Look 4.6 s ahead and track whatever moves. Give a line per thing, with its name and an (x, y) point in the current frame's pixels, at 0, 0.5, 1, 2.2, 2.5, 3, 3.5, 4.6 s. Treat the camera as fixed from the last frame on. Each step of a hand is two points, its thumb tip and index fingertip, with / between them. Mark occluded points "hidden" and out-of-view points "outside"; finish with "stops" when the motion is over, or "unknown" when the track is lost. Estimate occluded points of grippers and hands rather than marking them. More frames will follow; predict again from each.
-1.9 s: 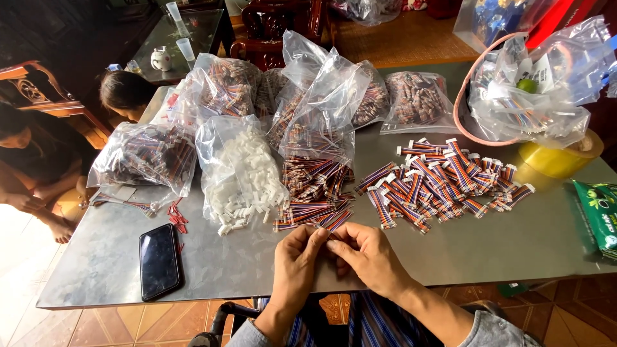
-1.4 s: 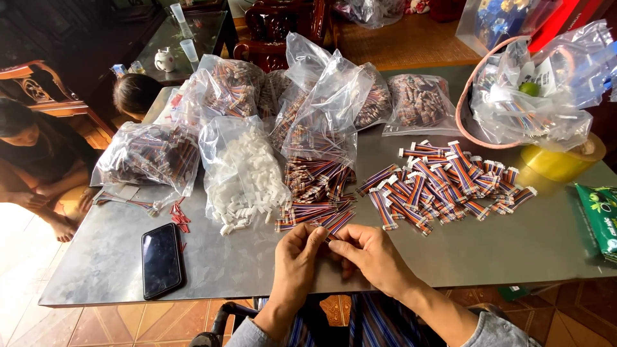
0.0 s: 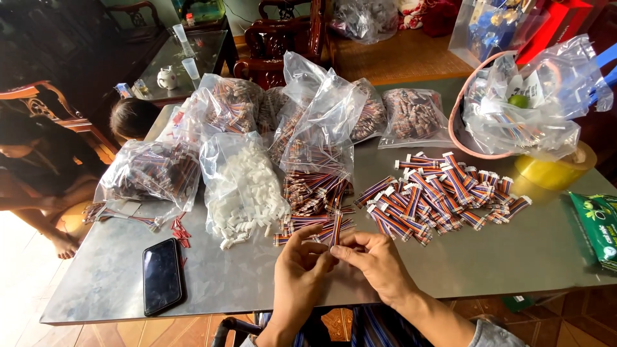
multicolored ribbon cable: (336, 229) (349, 249) (337, 273) (339, 244) (343, 242) (341, 246) (342, 248) (346, 251)
small white plastic connector: hidden hidden hidden (274, 223) (293, 230) (327, 243) (330, 246) (335, 251)
left hand: (332, 253)/(324, 229) (348, 269)/(341, 239) (331, 249)/(329, 257) (274, 227)/(270, 225) (321, 243)/(324, 242) (322, 240)/(328, 236) (326, 242)/(333, 238) (332, 254)/(337, 245)
right hand: (331, 251)/(330, 254) (344, 241)/(343, 235) (327, 258)/(335, 270) (338, 248)/(347, 259) (343, 244)/(349, 255) (338, 249)/(337, 257) (340, 250)/(342, 258) (340, 253)/(342, 260)

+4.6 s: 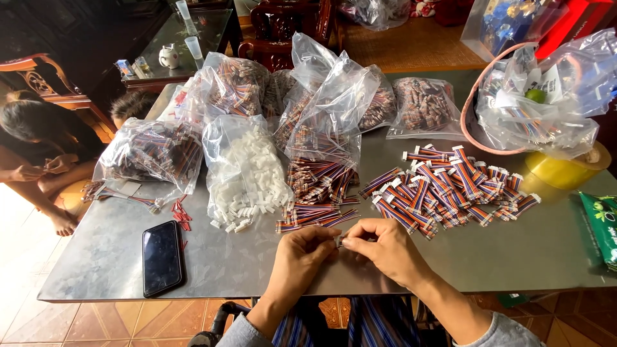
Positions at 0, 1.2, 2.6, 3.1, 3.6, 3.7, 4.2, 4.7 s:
multicolored ribbon cable: (349, 240) (340, 241) (390, 214) hidden hidden hidden hidden hidden
small white plastic connector: (338, 240) (335, 238) (378, 201) hidden hidden hidden hidden hidden
multicolored ribbon cable: hidden hidden (335, 219) (337, 226) (342, 216) (341, 214) (342, 215) (351, 239)
left hand: (335, 243)/(340, 234) (331, 235)/(332, 249) (317, 236)/(312, 227) (322, 236)/(319, 228) (334, 237)/(333, 239) (336, 236)/(334, 241) (344, 242)/(342, 245) (353, 259)/(348, 262)
right hand: (344, 242)/(345, 249) (337, 241)/(342, 251) (372, 217)/(378, 204) (356, 227)/(361, 229) (377, 205)/(364, 196) (347, 230)/(341, 225) (338, 239)/(339, 239) (345, 231)/(346, 230)

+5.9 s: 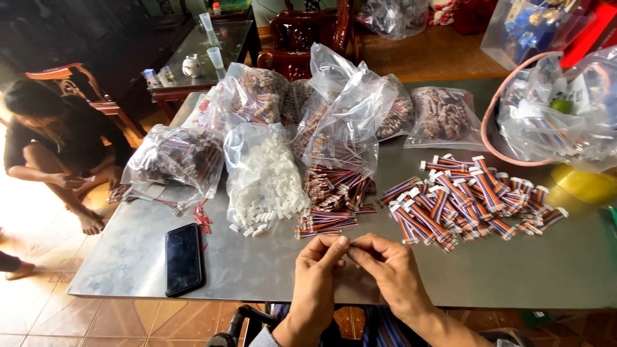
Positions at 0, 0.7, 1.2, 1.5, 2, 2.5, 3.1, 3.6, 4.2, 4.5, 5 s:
multicolored ribbon cable: (348, 248) (358, 236) (359, 241) (360, 243) (361, 245) (363, 250) (362, 251) (361, 250) (362, 250) (359, 247) (356, 249)
small white plastic connector: hidden hidden (345, 237) (347, 239) (350, 243) stops
left hand: (347, 241)/(342, 249) (263, 233)/(253, 237) (340, 236)/(343, 231) (341, 238)/(345, 232) (345, 240)/(350, 237) (348, 246)/(353, 240) (348, 251)/(352, 243) (349, 251)/(352, 242) (347, 250)/(352, 242) (344, 239)/(347, 251) (350, 243)/(350, 257)
right hand: (348, 251)/(343, 252) (360, 240)/(359, 249) (360, 244)/(357, 249) (359, 245)/(358, 251) (359, 246)/(364, 260) (361, 249)/(365, 262) (360, 249)/(364, 260) (357, 248)/(364, 259) (357, 254)/(362, 264) (352, 253)/(358, 261) (353, 247)/(356, 259)

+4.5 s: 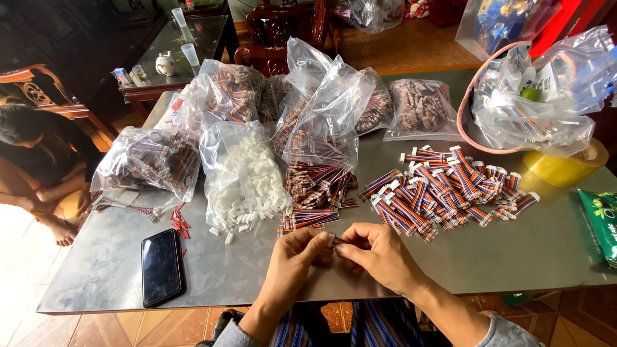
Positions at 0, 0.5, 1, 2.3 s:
left hand: (327, 234)/(330, 246) (333, 238)/(334, 252) (327, 237)/(327, 253) (330, 248)/(321, 227)
right hand: (336, 248)/(342, 255) (336, 242)/(340, 254) (330, 245)/(336, 259) (330, 243)/(327, 244)

